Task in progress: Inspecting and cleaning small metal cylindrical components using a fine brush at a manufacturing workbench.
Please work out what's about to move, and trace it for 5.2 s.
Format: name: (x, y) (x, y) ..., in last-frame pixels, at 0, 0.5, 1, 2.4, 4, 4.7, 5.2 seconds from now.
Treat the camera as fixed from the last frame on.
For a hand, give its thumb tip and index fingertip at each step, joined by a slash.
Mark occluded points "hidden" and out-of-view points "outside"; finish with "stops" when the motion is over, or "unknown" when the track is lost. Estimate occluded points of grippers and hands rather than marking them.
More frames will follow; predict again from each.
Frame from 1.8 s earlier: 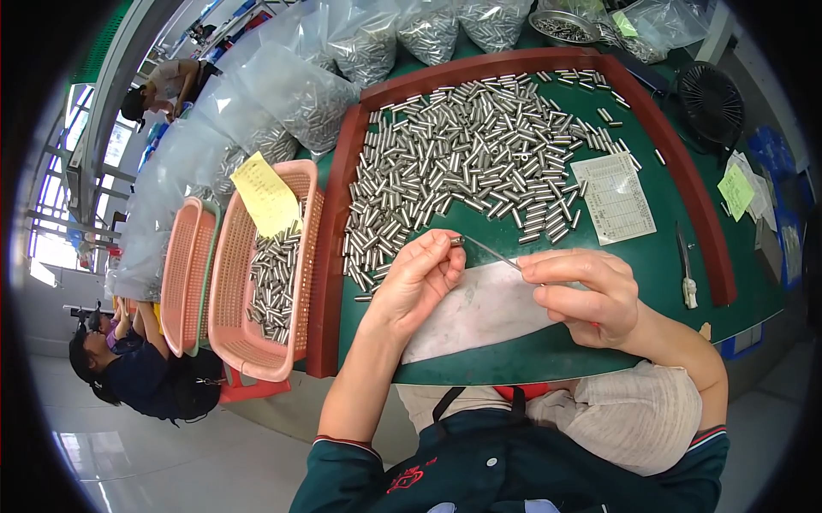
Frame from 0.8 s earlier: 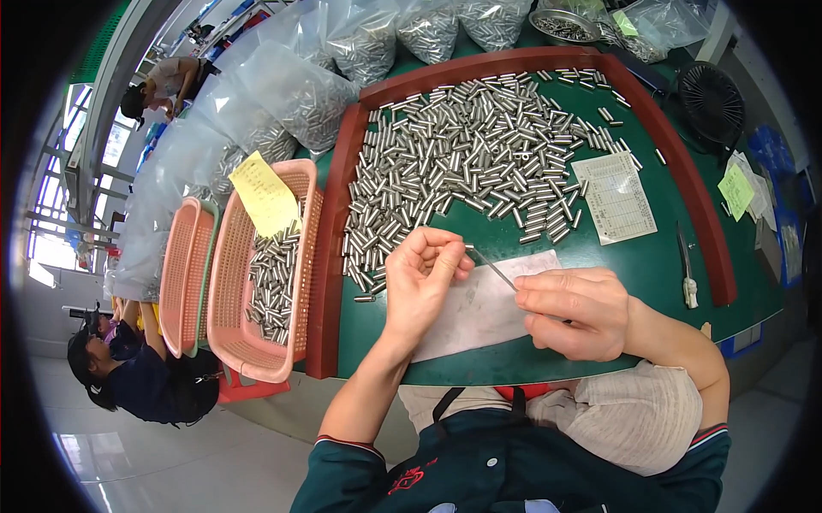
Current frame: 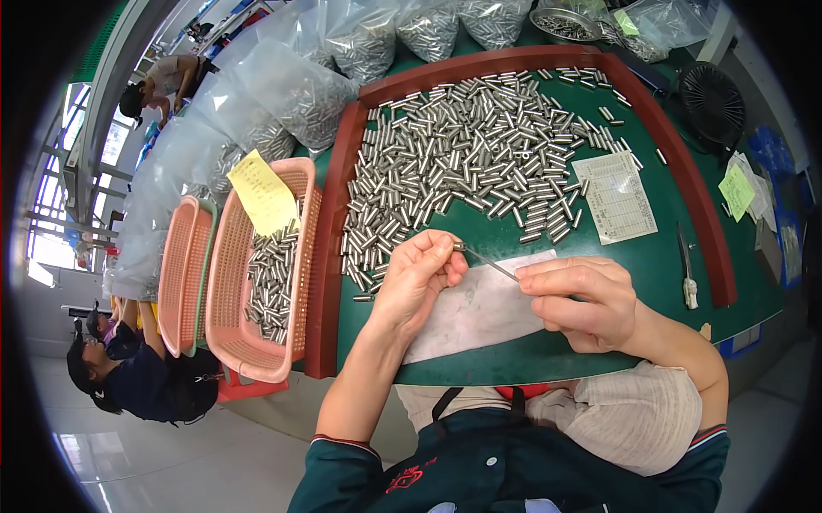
thin needle file with red handle: (507, 274) (510, 278) (507, 274) (502, 283) (533, 285) (539, 277) (538, 278)
small metal cylinder: (459, 246) (459, 246) (460, 247) (465, 249) (412, 401) (414, 409) (429, 407)
left hand: (443, 236)/(455, 245) (442, 235)/(455, 246) (444, 236)/(456, 247) (450, 244)/(453, 247) (398, 403)/(408, 399) (401, 405)/(414, 406) (414, 404)/(427, 403)
right hand: (535, 313)/(535, 309) (531, 323)/(536, 313) (528, 319)/(532, 309) (527, 324)/(524, 325) (578, 285)/(563, 262) (586, 272)/(570, 251) (583, 271)/(565, 251)

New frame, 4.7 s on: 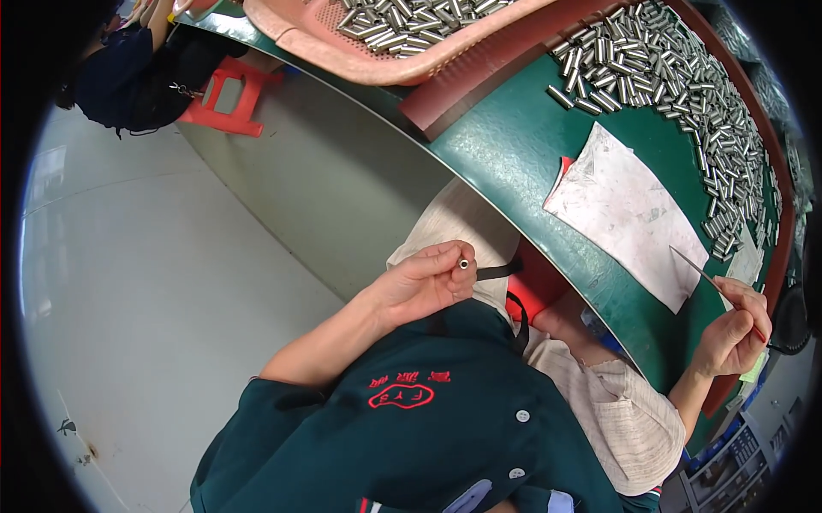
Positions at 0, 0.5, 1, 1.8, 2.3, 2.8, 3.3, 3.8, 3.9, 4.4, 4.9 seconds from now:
thin needle file with red handle: (706, 277) (707, 277) (706, 276) (710, 289) (705, 288) (705, 286) (748, 286) (736, 266) (732, 254) (731, 279) (729, 271)
small metal cylinder: (464, 264) (474, 271) (447, 242) hidden hidden hidden hidden hidden hidden hidden hidden
left hand: (451, 248)/(465, 260) (461, 256)/(472, 265) (454, 253)/(475, 224) (453, 100)/(544, 53) (704, 176)/(709, 172) (692, 168)/(693, 162) (681, 188)/(679, 183) stops
right hand: (743, 322)/(742, 295) (742, 319)/(742, 292) (738, 312)/(736, 290) (716, 293)/(723, 296) (690, 306)/(706, 311) (688, 305)/(708, 311) (736, 333)/(742, 316) (720, 305)/(731, 298) (714, 294)/(729, 290) (699, 330)/(724, 314) (699, 310)/(726, 303)

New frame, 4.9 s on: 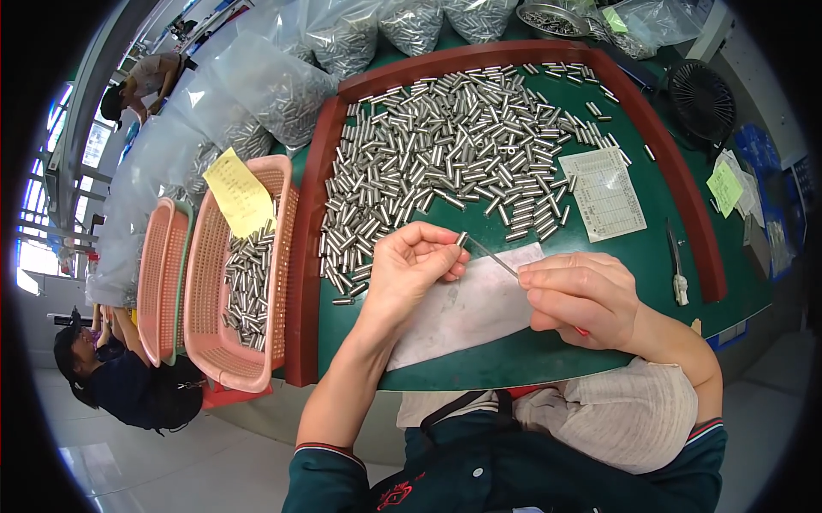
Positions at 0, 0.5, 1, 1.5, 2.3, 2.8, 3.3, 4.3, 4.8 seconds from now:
thin needle file with red handle: (510, 269) (513, 272) (500, 261) (507, 277) (502, 271) (489, 262) (511, 269) stops
small metal cylinder: (461, 240) (461, 241) (459, 239) (450, 237) (461, 247) (447, 231) (450, 232) (436, 228) (462, 242)
left hand: (452, 249)/(453, 240) (453, 249)/(454, 240) (451, 249)/(452, 240) (443, 249)/(450, 241) (460, 260)/(451, 248) (449, 244)/(442, 236) (446, 240)/(445, 235) (437, 238)/(432, 234) (454, 251)/(452, 240)
right hand: (518, 325)/(529, 296) (519, 326)/(531, 297) (515, 305)/(522, 282) (529, 329)/(535, 306) (524, 319)/(524, 300) (517, 314)/(515, 296) (524, 326)/(536, 299) (530, 325)/(541, 299) (534, 307)/(537, 288)

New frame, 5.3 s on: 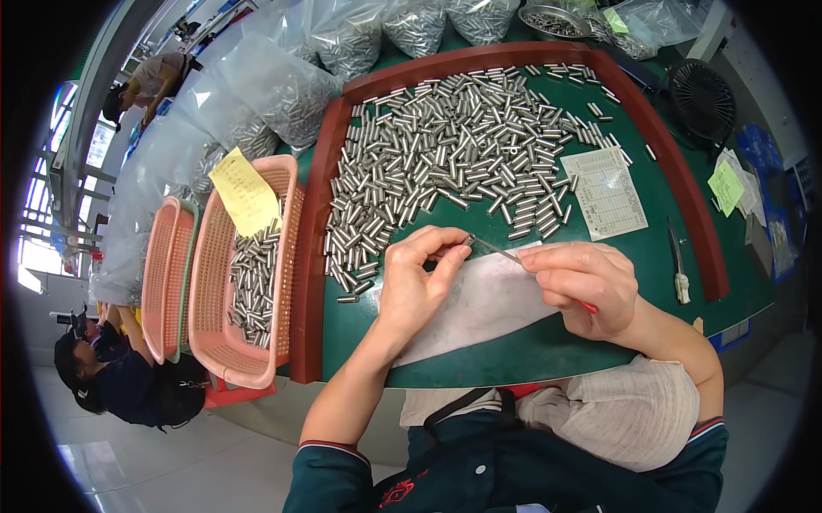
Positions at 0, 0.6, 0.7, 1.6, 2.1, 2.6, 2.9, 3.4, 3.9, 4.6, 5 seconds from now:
thin needle file with red handle: (516, 259) (531, 247) (528, 247) (529, 258) (519, 261) (527, 258) (523, 274) (518, 259) (509, 279) (511, 275) (524, 283)
small metal cylinder: (467, 241) (463, 243) (464, 242) (459, 246) (461, 250) (457, 241) (458, 242) (462, 246) (429, 250) (403, 360) (392, 408)
left hand: (461, 252)/(459, 240) (452, 252)/(454, 244) (453, 253)/(454, 245) (458, 254)/(451, 245) (461, 257)/(451, 248) (455, 250)/(449, 241) (457, 252)/(449, 242) (461, 254)/(452, 246) (418, 257)/(418, 244) (454, 319)/(445, 316) (373, 400)/(392, 404)
right hand: (534, 296)/(539, 276) (551, 267)/(563, 257) (550, 267)/(561, 257) (545, 276)/(557, 266) (533, 282)/(545, 273) (541, 289)/(551, 278) (538, 296)/(545, 282) (532, 281)/(544, 272) (526, 287)/(536, 283) (517, 290)/(528, 281) (551, 275)/(544, 263)

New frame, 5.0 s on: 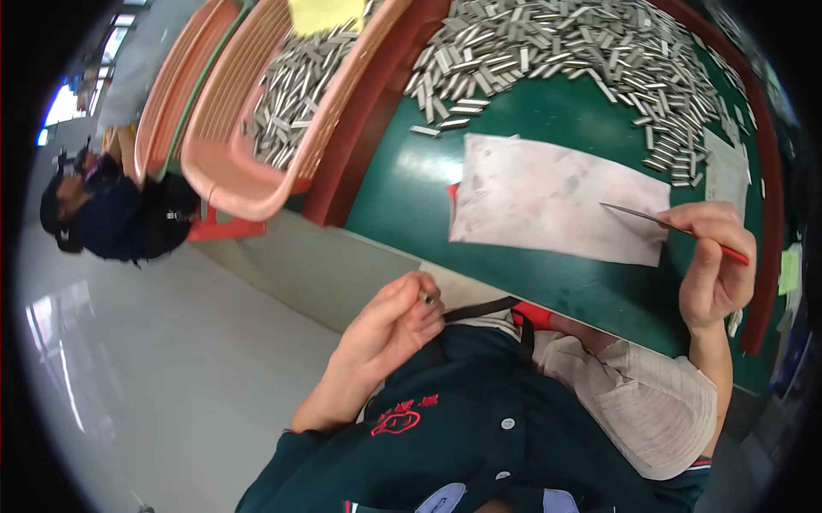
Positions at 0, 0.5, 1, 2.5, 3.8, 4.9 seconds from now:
thin needle file with red handle: (668, 226) (662, 218) (662, 215) (742, 230) (750, 213) hidden
small metal cylinder: (426, 299) (439, 284) (438, 283) (624, 99) (618, 125) hidden
left hand: (406, 281)/(428, 294) (424, 272)/(437, 284) (425, 270)/(438, 285) (612, 79)/(620, 90) (600, 106)/(603, 112) outside
right hand: (699, 237)/(697, 220) (716, 244)/(709, 215) (714, 242)/(707, 215) (750, 244)/(747, 227) (752, 235)/(757, 219) unknown

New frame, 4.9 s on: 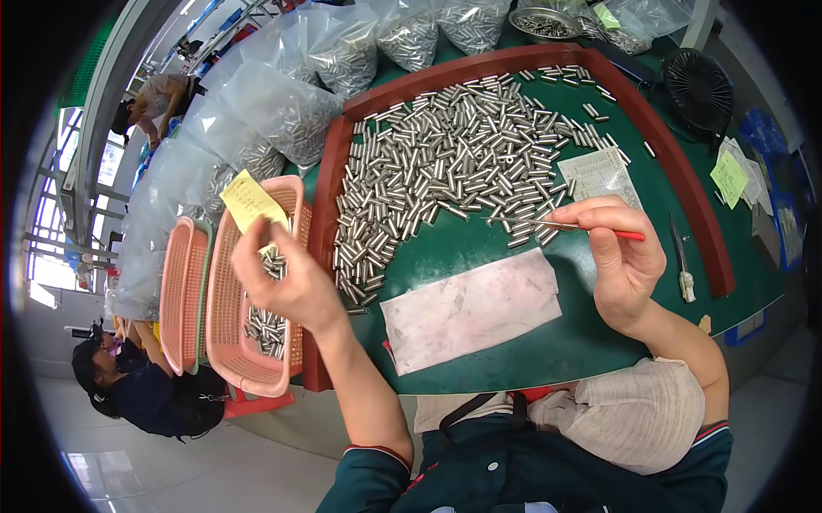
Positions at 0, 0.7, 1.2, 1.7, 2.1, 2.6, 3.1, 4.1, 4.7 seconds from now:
thin needle file with red handle: hidden (574, 227) (521, 251) (514, 251) (501, 247) (516, 263) (518, 256) (502, 258) (513, 270)
left hand: (270, 228)/(258, 217) (444, 223)/(448, 209) (455, 234)/(453, 224) (465, 243)/(460, 235) (467, 244)/(460, 235) (455, 233)/(454, 226) (454, 233)/(460, 230) (451, 231)/(447, 222) (430, 223)/(440, 227)

